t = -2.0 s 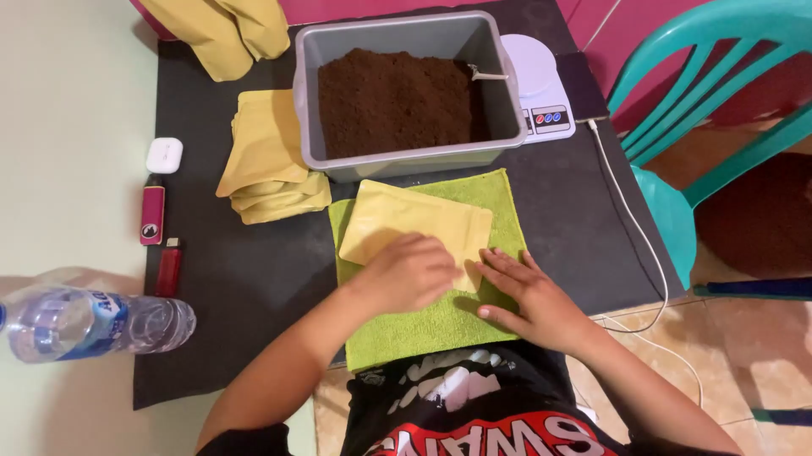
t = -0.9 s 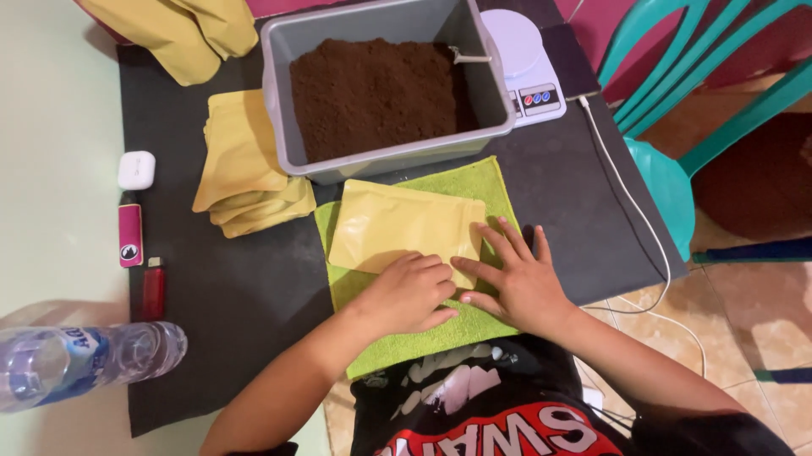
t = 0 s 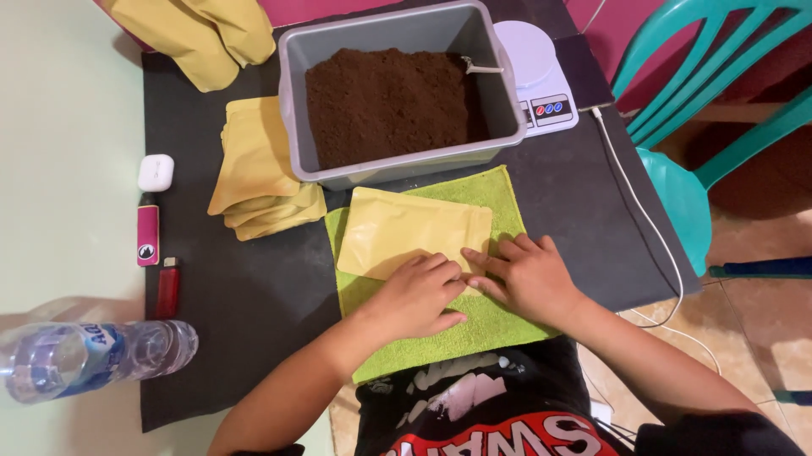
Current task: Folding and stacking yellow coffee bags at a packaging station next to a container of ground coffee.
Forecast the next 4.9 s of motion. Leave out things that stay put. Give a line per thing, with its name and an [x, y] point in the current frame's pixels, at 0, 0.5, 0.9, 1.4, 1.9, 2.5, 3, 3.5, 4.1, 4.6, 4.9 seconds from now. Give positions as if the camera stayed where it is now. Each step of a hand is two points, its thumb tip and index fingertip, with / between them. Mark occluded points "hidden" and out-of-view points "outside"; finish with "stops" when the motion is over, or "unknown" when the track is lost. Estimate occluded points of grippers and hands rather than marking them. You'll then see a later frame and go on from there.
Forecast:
flat yellow coffee pouch: [415, 237] [413, 238] [412, 239] [412, 238] [411, 239] [421, 244] [388, 267] [372, 275] [254, 135] hidden hidden
stack of flat yellow pouches: [264, 168] [264, 168] [264, 168] [264, 168] [264, 168] [264, 168] [264, 168] [264, 168] [264, 168] [261, 170] [196, 175]
left hand: [464, 318]/[461, 286] [466, 318]/[463, 284] [465, 320]/[463, 284] [464, 332]/[455, 289] [462, 332]/[456, 284] [418, 309]/[420, 199] [388, 298]/[361, 250] [345, 288]/[319, 271] [239, 161]/[223, 168] [268, 180]/[227, 173] [218, 210]/[162, 183]
right hand: [470, 283]/[468, 255] [470, 260]/[473, 242] [472, 234]/[472, 220] [463, 272]/[478, 212] [456, 230]/[477, 184] [478, 190]/[493, 183] [473, 201]/[483, 178] [475, 206]/[487, 180] [474, 205]/[491, 185] [474, 205]/[481, 180] [483, 190]/[490, 170]

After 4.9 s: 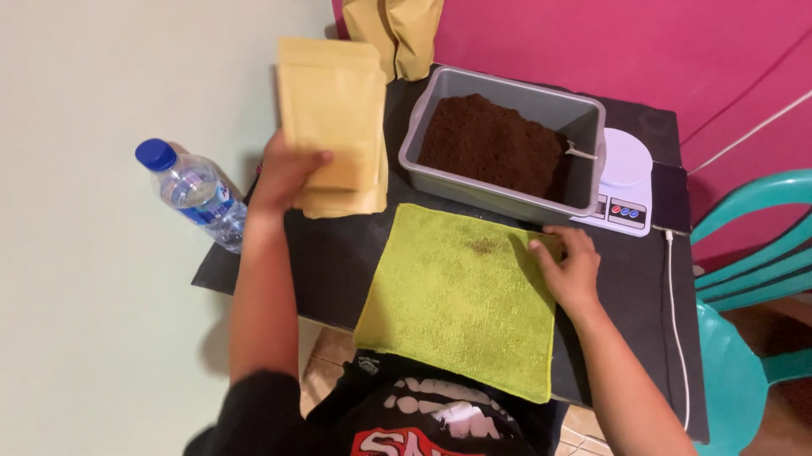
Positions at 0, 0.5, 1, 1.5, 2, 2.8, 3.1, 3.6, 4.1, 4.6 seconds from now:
stack of flat yellow pouches: [335, 127] [504, 260] [501, 244] [514, 257] [498, 243] [504, 227] [510, 239] [483, 237] [496, 235] [364, 141]
left hand: [338, 153]/[314, 120] [482, 289]/[452, 251] [481, 273]/[454, 207] [502, 258]/[504, 221] [469, 254]/[452, 211] [470, 278]/[469, 253] [469, 277]/[464, 266] [467, 277]/[471, 257] [457, 270]/[456, 257] [350, 219]/[318, 170]
right hand: [532, 245]/[545, 231] [483, 305]/[494, 265] [490, 289]/[496, 256] [486, 296]/[497, 259] [472, 309]/[499, 240] [488, 293]/[501, 253] [541, 274]/[616, 181] [468, 285]/[487, 178] [523, 237]/[519, 196] [624, 243]/[631, 217]

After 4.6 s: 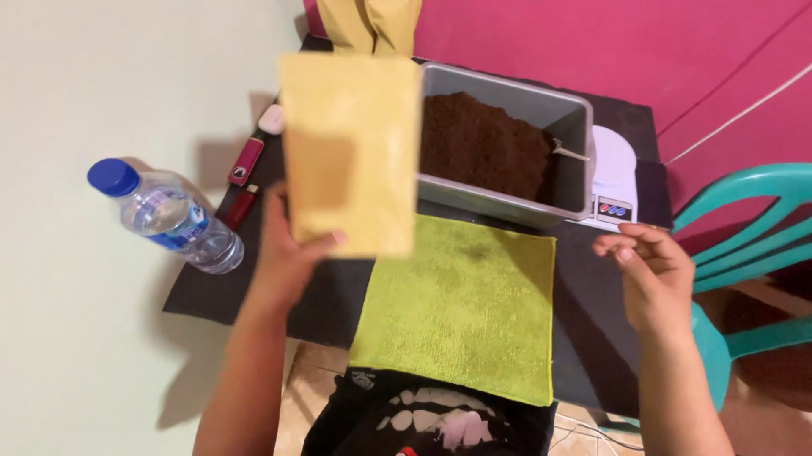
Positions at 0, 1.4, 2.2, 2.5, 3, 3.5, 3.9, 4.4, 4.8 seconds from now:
filled yellow stand-up pouch: [393, 25] [398, 9] [417, 230] [471, 294] [468, 297] [487, 321] [495, 325] [500, 319] [490, 317]
left hand: [340, 239]/[300, 185] outside [407, 151]/[420, 159] [476, 256]/[471, 222] [514, 356]/[440, 246] [524, 382]/[506, 301] [522, 378]/[513, 303] [518, 371]/[523, 303] [494, 286]/[504, 284]
right hand: [620, 251]/[625, 224] [521, 283]/[526, 262] [544, 276]/[548, 267] [558, 286]/[563, 276] [508, 357]/[496, 311] [504, 332]/[514, 315] [516, 332]/[519, 310] [521, 307]/[526, 291] [516, 289]/[524, 263]

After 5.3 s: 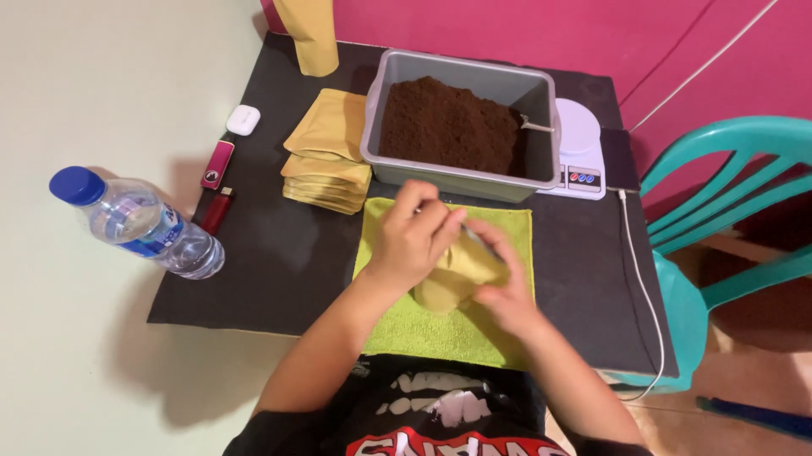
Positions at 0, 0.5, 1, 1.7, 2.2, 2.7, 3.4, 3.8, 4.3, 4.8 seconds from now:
filled yellow stand-up pouch: [454, 269] [457, 279] [465, 248] [465, 241] [477, 252] [476, 259] [469, 276] [473, 274] [485, 268] [490, 259]
left hand: [458, 212]/[442, 225] [447, 314]/[455, 248] [455, 309]/[438, 277] [457, 263]/[446, 212] [496, 276]/[499, 236] [495, 321]/[493, 241] [456, 258]/[486, 266] [465, 268]/[472, 269] [478, 305]/[452, 267] [486, 318]/[469, 201]
right hand: [479, 296]/[472, 226] [439, 324]/[455, 257] [442, 309]/[459, 263] [476, 265]/[487, 190] [496, 233]/[501, 228] [494, 242]/[505, 230] [506, 255]/[500, 253] [509, 279]/[498, 257] [523, 308]/[530, 301] [503, 281]/[514, 275]

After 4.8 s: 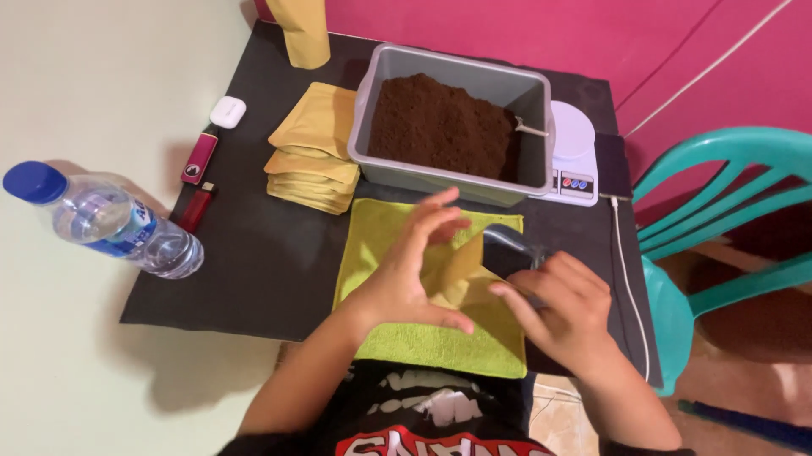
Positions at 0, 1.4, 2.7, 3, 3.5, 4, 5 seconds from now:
filled yellow stand-up pouch: [480, 270] [459, 264] [483, 311] [481, 311] [462, 271] [445, 223] [473, 290]
left hand: [474, 332]/[459, 210] [440, 288]/[434, 276] [465, 300]/[460, 289] [469, 304]/[463, 295] [443, 282]/[445, 262] [428, 233]/[426, 226] [502, 304]/[423, 237]
right hand: [493, 293]/[504, 286] [437, 288]/[441, 253] [492, 301]/[470, 284] [493, 311]/[470, 291] [469, 340]/[485, 286] [453, 315]/[467, 241] [446, 316]/[450, 269]

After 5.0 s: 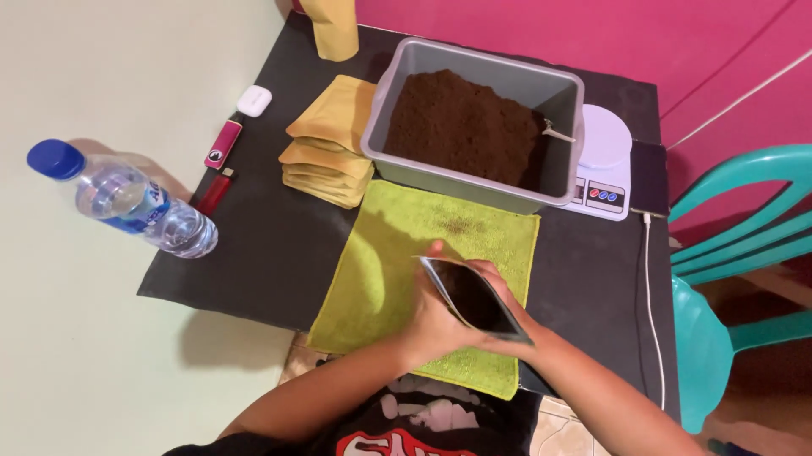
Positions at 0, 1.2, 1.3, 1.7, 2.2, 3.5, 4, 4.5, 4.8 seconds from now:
filled yellow stand-up pouch: [472, 300] [454, 276] [456, 275] [423, 249] [435, 255] [437, 249] [438, 244] [435, 239] [437, 233]
left hand: [500, 320]/[425, 239] [449, 314]/[419, 244] [444, 312]/[423, 250] [446, 320]/[396, 247] [384, 276]/[388, 278] [416, 298]/[408, 257] [429, 297]/[410, 239] [436, 296]/[419, 246] [433, 286]/[423, 254]
right hand: [443, 323]/[453, 275] [496, 298]/[416, 228] [497, 293]/[416, 217] [480, 340]/[485, 224] [434, 297]/[442, 285] [660, 221]/[654, 198] [547, 228]/[538, 242] [440, 295]/[444, 243] [441, 282]/[444, 249]

